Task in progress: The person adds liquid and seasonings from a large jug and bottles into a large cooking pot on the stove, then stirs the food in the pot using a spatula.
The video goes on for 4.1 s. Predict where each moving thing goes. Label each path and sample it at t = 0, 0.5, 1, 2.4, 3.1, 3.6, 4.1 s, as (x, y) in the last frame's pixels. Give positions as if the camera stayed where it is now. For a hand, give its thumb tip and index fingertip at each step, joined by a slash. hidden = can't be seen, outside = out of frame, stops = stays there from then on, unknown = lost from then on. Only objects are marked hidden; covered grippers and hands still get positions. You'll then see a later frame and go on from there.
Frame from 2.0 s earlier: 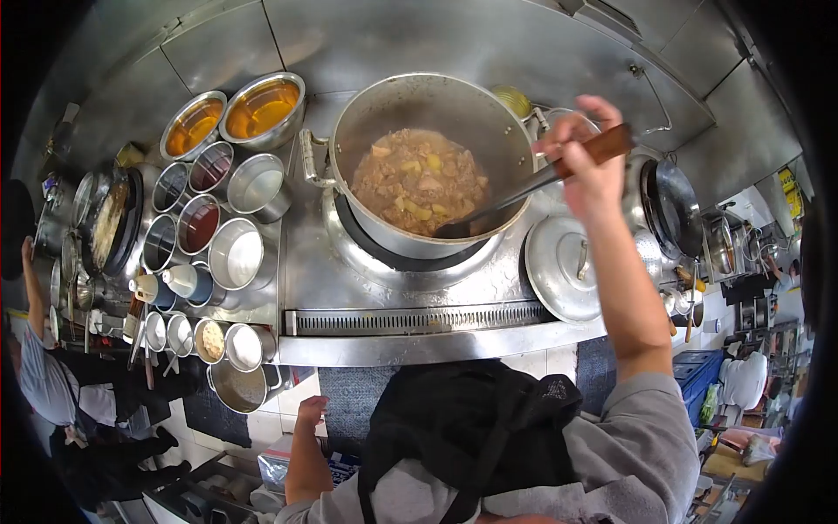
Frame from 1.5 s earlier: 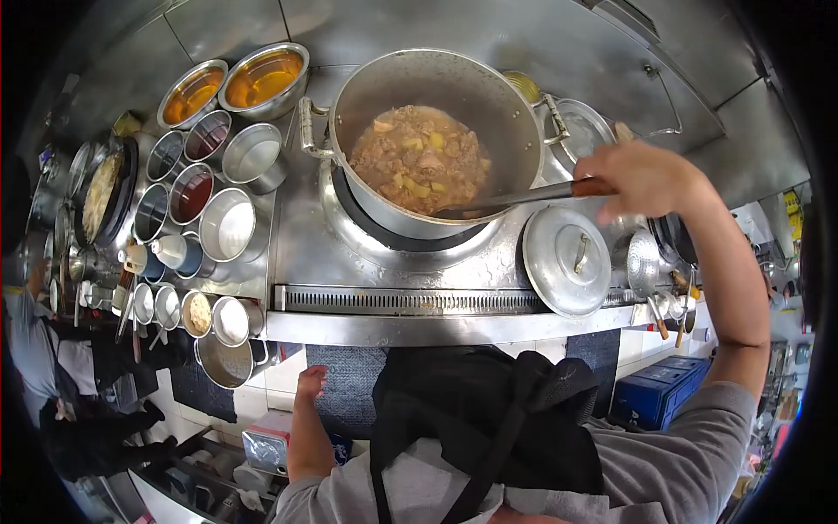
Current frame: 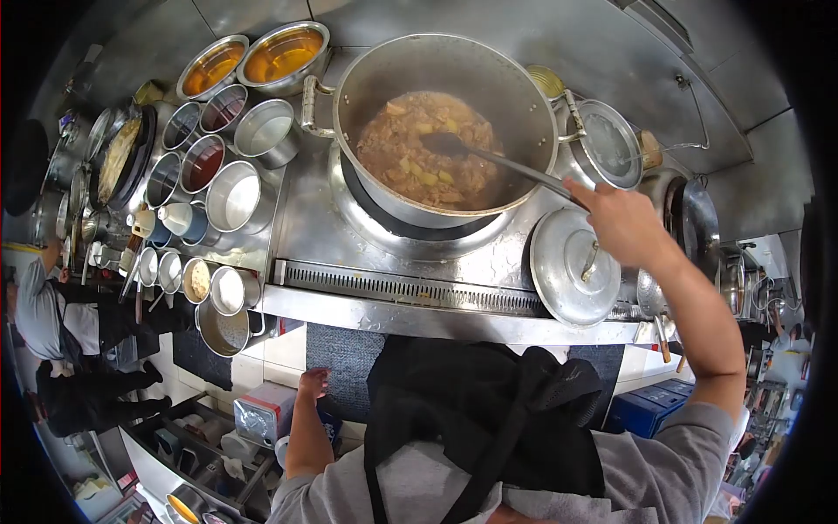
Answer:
long metal spatula with wooden handle: (511, 165) (500, 177) (546, 183) (519, 158) (479, 102) (518, 90) (467, 100)
left hand: (324, 373)/(330, 372) (321, 367)/(327, 366) (315, 361)/(321, 358) (297, 350)/(302, 348) (291, 343)/(294, 342) (289, 353)/(292, 351) (313, 406)/(317, 405)
right hand: (603, 218)/(578, 182) (572, 204)/(551, 175) (651, 238)/(627, 206) (631, 190)/(584, 163) (557, 150)/(531, 119) (588, 124)/(579, 118) (542, 141)/(517, 112)

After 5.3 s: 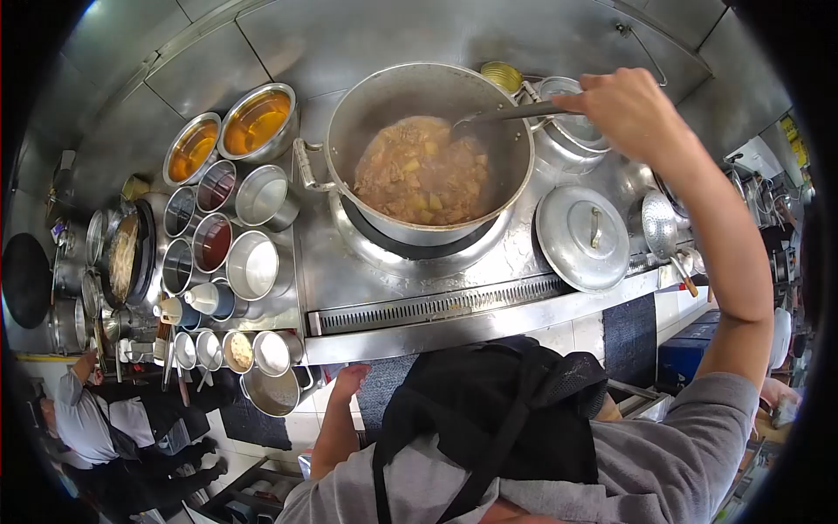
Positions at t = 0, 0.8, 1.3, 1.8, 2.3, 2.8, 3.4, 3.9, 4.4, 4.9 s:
long metal spatula with wooden handle: (511, 113) (534, 184) (702, 160) (641, 172) (653, 158) (644, 142) (635, 155) (686, 120) (709, 221) (748, 296)
left hand: (363, 373)/(368, 369) (369, 370)/(372, 365) (443, 399)/(443, 394) (482, 372)/(478, 372) (485, 372)/(488, 368) (475, 370)/(475, 367) (464, 383)/(467, 380) (474, 360)/(476, 359) (622, 302)/(620, 304) (697, 316)/(693, 318)
right hand: (594, 105)/(567, 100) (589, 149)/(581, 148) (732, 148)/(723, 141) (657, 210)/(650, 186) (660, 220)/(662, 194) (647, 145)/(644, 150) (629, 177)/(627, 172) (671, 148)/(674, 133) (696, 270)/(697, 247) (725, 342)/(730, 319)

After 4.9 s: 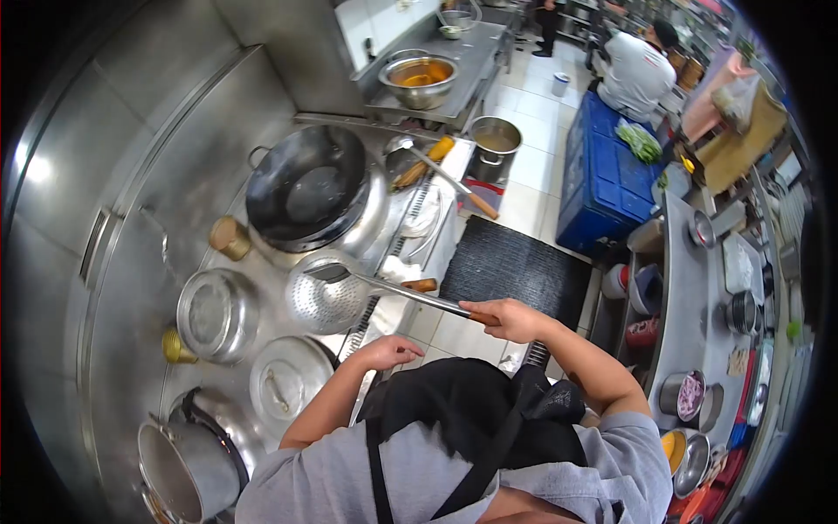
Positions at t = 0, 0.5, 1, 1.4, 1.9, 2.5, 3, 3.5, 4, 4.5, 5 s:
long metal spatula with wooden handle: (403, 291) (429, 246) (456, 158) (484, 145) (474, 126) (386, 127) (356, 160) stops
left hand: (412, 359)/(419, 356) (476, 289)/(482, 290) (491, 194)/(498, 196) (491, 177)/(499, 178) (488, 222)/(475, 227) (485, 193)/(477, 191) (507, 296)/(501, 301) (580, 238)/(573, 244) (603, 225)/(597, 233) (610, 236)/(604, 243) (632, 248)/(627, 253)
right hand: (491, 331)/(462, 301) (524, 272)/(498, 242) (536, 164)/(512, 144) (542, 144)/(522, 130) (535, 131)/(517, 122) (441, 108)/(416, 105) (413, 131)/(389, 131) (510, 68)/(514, 70) (538, 53)/(550, 56) (595, 70)/(601, 70) (671, 84)/(685, 95)

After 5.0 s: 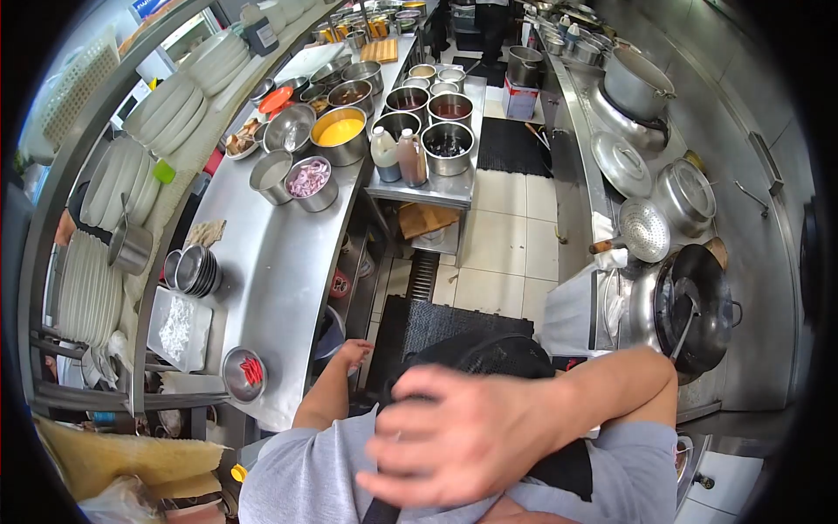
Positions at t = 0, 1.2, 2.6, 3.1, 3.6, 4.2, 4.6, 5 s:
left hand: (369, 352)/(374, 348) (407, 317)/(409, 317) (389, 229)/(374, 225) (376, 213)/(362, 210) (377, 213)/(364, 210) (377, 214)/(366, 211) (377, 217)/(366, 213) (388, 229)/(379, 224)
right hand: (431, 488)/(392, 460) (544, 303)/(541, 296) (450, 202)/(443, 196) (458, 194)/(454, 188) (442, 197)/(450, 194) (461, 192)/(463, 189) (456, 197)/(456, 191) (451, 204)/(446, 197)

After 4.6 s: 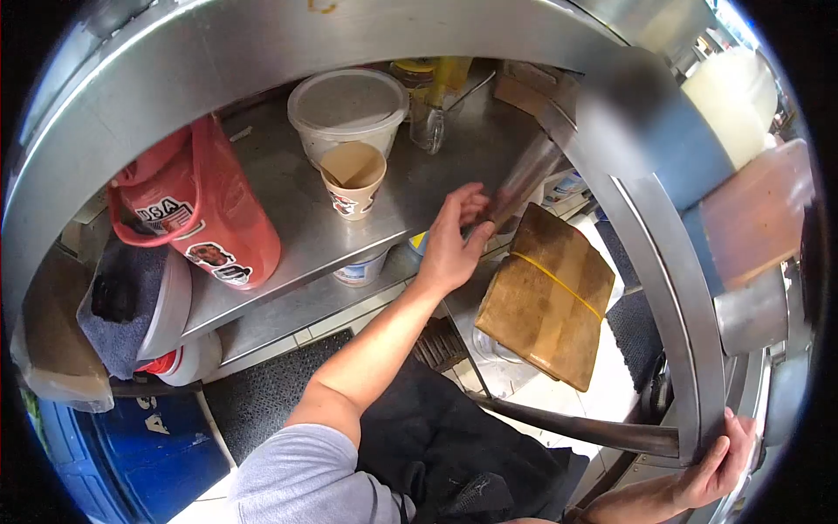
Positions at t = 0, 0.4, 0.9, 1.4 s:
left hand: (487, 225)/(477, 187) (477, 274)/(470, 241) outside unknown
right hand: (729, 435)/(732, 411) (710, 441)/(730, 414) unknown

